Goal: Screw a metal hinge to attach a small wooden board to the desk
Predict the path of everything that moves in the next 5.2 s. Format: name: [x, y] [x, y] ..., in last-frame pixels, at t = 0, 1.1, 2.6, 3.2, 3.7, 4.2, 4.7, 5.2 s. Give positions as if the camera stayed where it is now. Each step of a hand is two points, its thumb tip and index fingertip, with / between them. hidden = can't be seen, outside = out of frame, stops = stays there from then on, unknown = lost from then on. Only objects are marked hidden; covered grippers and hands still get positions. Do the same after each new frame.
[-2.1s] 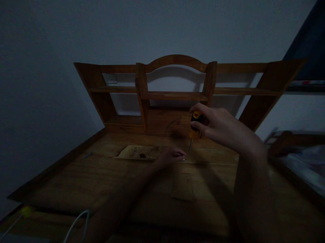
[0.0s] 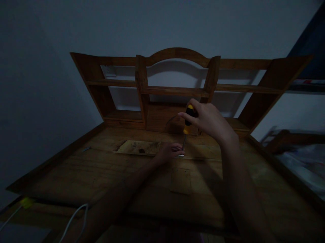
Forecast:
right hand: [181, 115]/[189, 112] [178, 115]/[178, 110] [183, 110]/[182, 107] [185, 112]/[183, 102] [183, 113]/[180, 102] [186, 115]/[182, 102] [185, 116]/[181, 105] [186, 116]/[181, 106]

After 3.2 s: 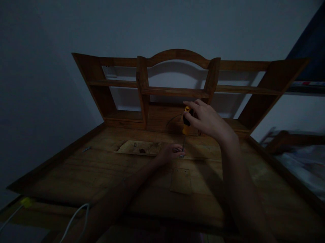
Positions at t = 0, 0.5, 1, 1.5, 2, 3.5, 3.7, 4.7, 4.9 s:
right hand: [186, 112]/[184, 103] [183, 113]/[181, 102] [186, 116]/[183, 103] [186, 117]/[182, 106] [186, 116]/[182, 107] [186, 117]/[182, 106] [182, 117]/[183, 108] [185, 117]/[182, 108] [179, 118]/[186, 115]

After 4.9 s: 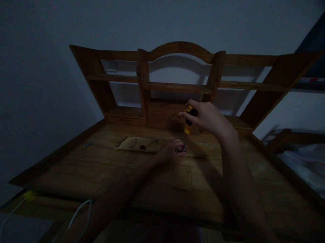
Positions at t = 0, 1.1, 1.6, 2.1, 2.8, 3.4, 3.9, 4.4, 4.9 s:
right hand: [181, 114]/[187, 111] [186, 114]/[187, 107] [186, 111]/[186, 110] [183, 113]/[183, 109] [188, 115]/[184, 106] [190, 114]/[186, 107] [187, 116]/[184, 106] [185, 116]/[184, 112] [183, 116]/[184, 110]

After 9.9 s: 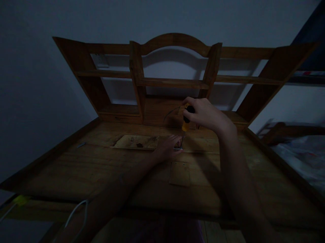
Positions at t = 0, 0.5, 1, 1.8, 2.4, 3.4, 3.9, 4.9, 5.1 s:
left hand: [183, 150]/[181, 145] [182, 150]/[182, 145] [183, 147]/[181, 147] [173, 143]/[180, 146] [172, 146]/[181, 149] [172, 147]/[180, 150] [172, 146]/[180, 150] [172, 144]/[180, 147] [172, 142]/[180, 145]

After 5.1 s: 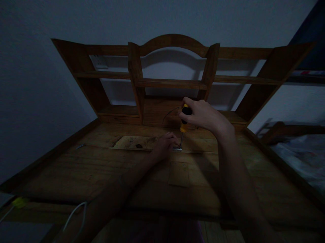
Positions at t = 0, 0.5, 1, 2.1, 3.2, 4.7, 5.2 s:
left hand: [172, 143]/[179, 145] [171, 142]/[177, 145] [172, 141]/[173, 147] [183, 151]/[177, 148] stops
right hand: [181, 113]/[183, 108] [181, 112]/[186, 110] [180, 110]/[186, 111] [180, 112]/[184, 109] [184, 113]/[181, 103] [180, 108]/[182, 103] [181, 106]/[182, 104]

